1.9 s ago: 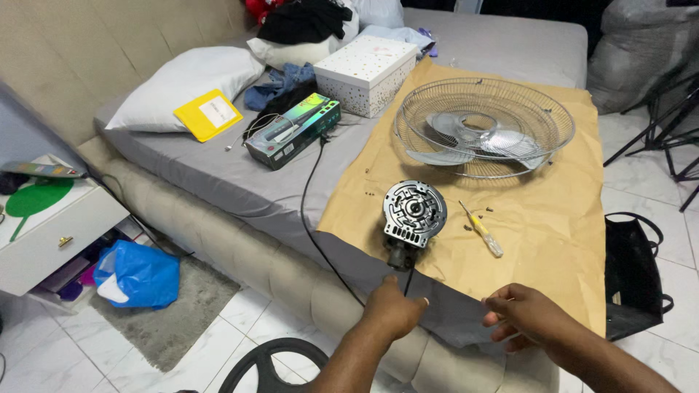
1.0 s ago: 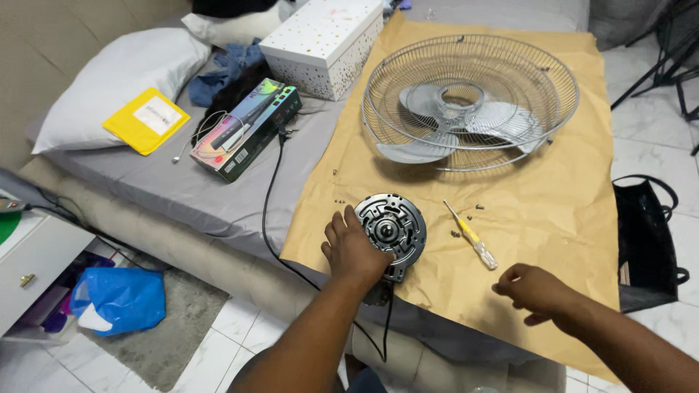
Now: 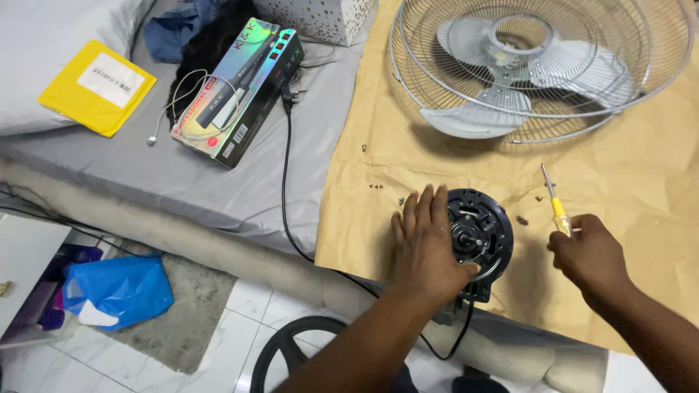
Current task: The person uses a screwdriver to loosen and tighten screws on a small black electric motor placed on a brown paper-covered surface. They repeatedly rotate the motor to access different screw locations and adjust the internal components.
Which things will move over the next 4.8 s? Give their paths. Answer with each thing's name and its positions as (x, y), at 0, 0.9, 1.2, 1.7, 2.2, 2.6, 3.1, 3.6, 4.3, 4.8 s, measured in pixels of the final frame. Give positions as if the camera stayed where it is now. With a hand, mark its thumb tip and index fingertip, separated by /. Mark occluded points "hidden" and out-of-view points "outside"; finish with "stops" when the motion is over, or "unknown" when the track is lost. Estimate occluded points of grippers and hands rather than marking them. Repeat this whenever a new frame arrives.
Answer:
black electric fan motor: (464, 242) (481, 250) stops
yellow and clear screwdriver: (559, 212) (551, 271) (547, 275) (527, 266) (532, 267) (540, 272) stops
removable metal screwdriver bit: (548, 181) (532, 258) (527, 262) (510, 259) (517, 258) (517, 260) (520, 260) (520, 259) (519, 259) (517, 254)
left hand: (474, 269)/(440, 187) (496, 273)/(459, 200) (494, 269)/(462, 197) (492, 270)/(446, 199) (492, 273)/(444, 200) (491, 276)/(449, 198) (485, 273)/(453, 197) (487, 272)/(456, 198) stops
right hand: (556, 239)/(568, 236) (542, 258)/(534, 278) (541, 257)/(528, 276) (523, 258)/(516, 272) (529, 258)/(516, 272) (540, 259)/(524, 274) (542, 257)/(519, 268) (545, 256)/(522, 268) stops

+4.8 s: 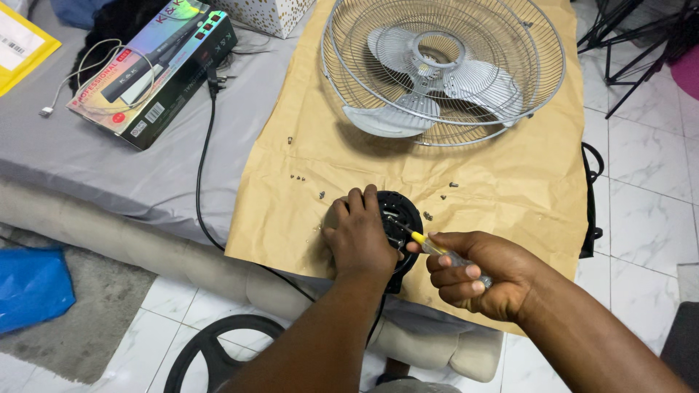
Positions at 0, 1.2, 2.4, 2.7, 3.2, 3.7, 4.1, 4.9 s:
yellow and clear screwdriver: (428, 245) (426, 228) (420, 220) (420, 212) (424, 221) (420, 224) (411, 210) (431, 246)
removable metal screwdriver bit: (403, 227) (407, 224) (405, 217) (407, 212) (404, 217) (405, 219) (398, 209) (414, 223)
left hand: (397, 259)/(370, 188) (398, 249)/(376, 199) (396, 238)/(371, 191) (397, 239)/(373, 191) (396, 239)/(371, 188) (393, 235)/(372, 187) (392, 239)/(371, 193) (396, 242)/(369, 185)
right hand: (438, 238)/(419, 249) (434, 245)/(448, 241) (418, 234)/(438, 235) (452, 225)/(447, 225) (418, 228)/(439, 230) (413, 222)/(422, 240) (431, 223)/(434, 222) (433, 253)/(431, 260)

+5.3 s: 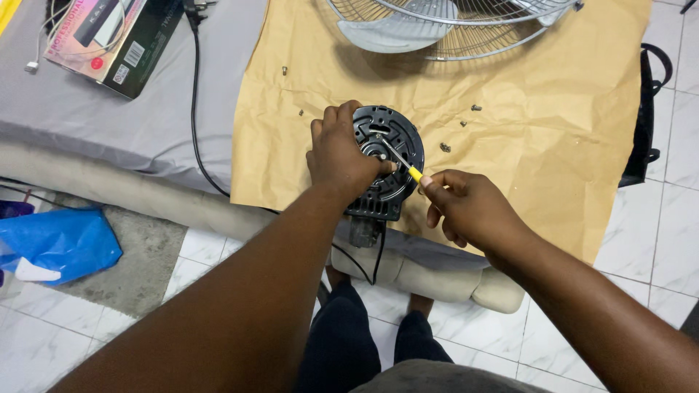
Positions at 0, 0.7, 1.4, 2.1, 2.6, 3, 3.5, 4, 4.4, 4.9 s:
black electric fan motor: (380, 162) (374, 158) (393, 169) (397, 175) (396, 176) (395, 179) (398, 178) (398, 177) (395, 178) (392, 176)
yellow and clear screwdriver: (418, 177) (414, 180) (443, 179) (447, 188) (446, 178) (443, 175) (444, 156) (447, 150) (437, 159) (450, 172)
removable metal screwdriver bit: (396, 154) (387, 149) (415, 154) (415, 165) (414, 162) (414, 162) (420, 156) (421, 151) (417, 156) (417, 158)
left hand: (391, 173)/(360, 112) (392, 169)/(358, 107) (407, 183)/(375, 119) (410, 183)/(382, 123) (406, 185)/(381, 126) (410, 184)/(384, 125) (414, 179)/(384, 126) (409, 183)/(384, 125) (417, 179)/(384, 123) (409, 182)/(384, 126)
right hand: (424, 181)/(419, 195) (426, 167)/(407, 188) (451, 177)/(438, 184) (453, 177)/(433, 199) (462, 169)/(429, 187) (453, 163)/(435, 185) (443, 149)/(455, 172) (454, 164)/(472, 155) (459, 168)/(467, 170) (471, 165)/(452, 175)

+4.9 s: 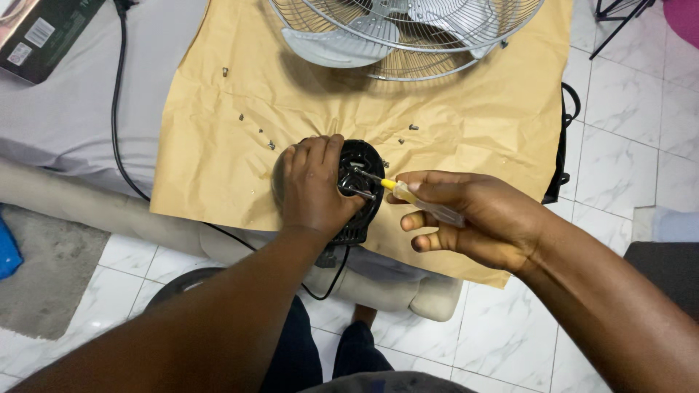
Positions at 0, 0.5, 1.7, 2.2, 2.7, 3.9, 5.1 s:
yellow and clear screwdriver: (402, 191) (405, 188) (400, 158) (409, 164) (408, 177) (422, 155) (385, 188)
removable metal screwdriver bit: (370, 176) (374, 175) (375, 161) (376, 165) (374, 171) (385, 150) (361, 159)
left hand: (362, 196)/(339, 140) (363, 193)/(338, 136) (368, 194)/(343, 134) (367, 194)/(342, 133) (367, 192)/(342, 136) (364, 195)/(338, 131) (353, 184)/(321, 134)
right hand: (422, 186)/(404, 194) (412, 179)/(411, 205) (423, 156)/(415, 154) (411, 182)/(422, 160) (394, 163)/(418, 200) (419, 168)/(433, 151) (387, 206)/(390, 193)

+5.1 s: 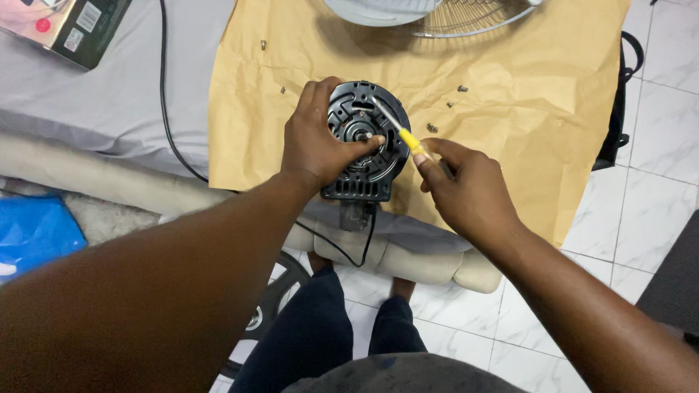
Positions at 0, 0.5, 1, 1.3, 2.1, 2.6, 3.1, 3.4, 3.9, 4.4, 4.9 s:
yellow and clear screwdriver: (413, 143) (420, 138) (407, 162) (430, 150) (396, 143) (378, 114) (382, 118) (396, 100) (369, 78) (364, 86) (444, 118)
removable metal screwdriver bit: (387, 114) (398, 106) (378, 134) (396, 111) (375, 116) (353, 84) (353, 90) (369, 63) (332, 32) (312, 45) (258, 14)
left hand: (380, 143)/(345, 91) (378, 142)/(341, 89) (375, 144)/(342, 84) (364, 169)/(334, 86) (355, 130)/(317, 124) (342, 119)/(344, 133) (350, 138)/(343, 149) (315, 125)/(271, 110) outside/(351, 21) outside (255, 2)/outside
right hand: (416, 161)/(418, 149) (419, 159)/(419, 149) (412, 170)/(412, 162) (435, 166)/(426, 149) (384, 159)/(396, 141) (366, 127)/(382, 127) (370, 141)/(377, 120) (380, 122)/(383, 103) (353, 96)/(356, 118) (346, 104)/(365, 132) (420, 105)/(408, 106)

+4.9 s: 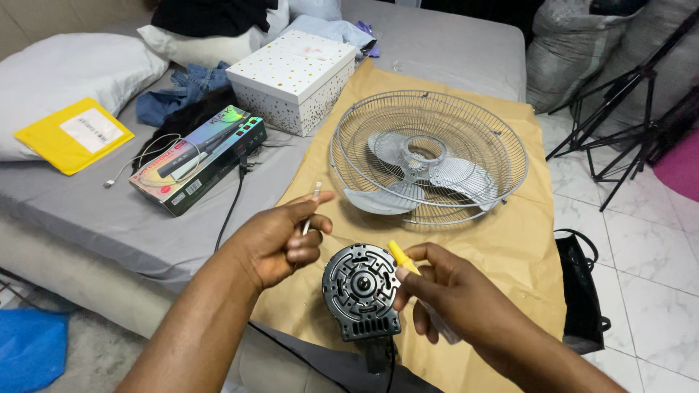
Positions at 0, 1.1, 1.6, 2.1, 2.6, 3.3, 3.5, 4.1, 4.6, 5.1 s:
black electric fan motor: (363, 290) (363, 290) (363, 290) (363, 290) (363, 290) (370, 284) (367, 281) (363, 277) (363, 272) (365, 270)
yellow and clear screwdriver: (414, 278) (412, 245) (385, 262) (389, 239) (393, 249) (411, 299) (402, 294) (389, 279) (391, 257) (395, 251)
removable metal screwdriver bit: (311, 209) (362, 237) (353, 259) (342, 210) (358, 227) (386, 270) (375, 270) (366, 262) (368, 255) (374, 253)
left hand: (311, 203)/(330, 203) (353, 242)/(359, 255) (352, 266)/(356, 280) (324, 180)/(317, 210) (349, 204)/(334, 239) (386, 313)/(332, 245) (389, 300)/(332, 246) (386, 298)/(331, 244) (383, 293)/(335, 242) (387, 292)/(339, 242)
right hand: (398, 268)/(393, 269) (401, 258)/(393, 234) (390, 282)/(377, 256) (387, 257)/(379, 244) (401, 259)/(389, 268) (411, 282)/(396, 299) (399, 278)/(384, 295) (387, 268)/(377, 283) (392, 250)/(382, 263) (396, 243)/(391, 257)

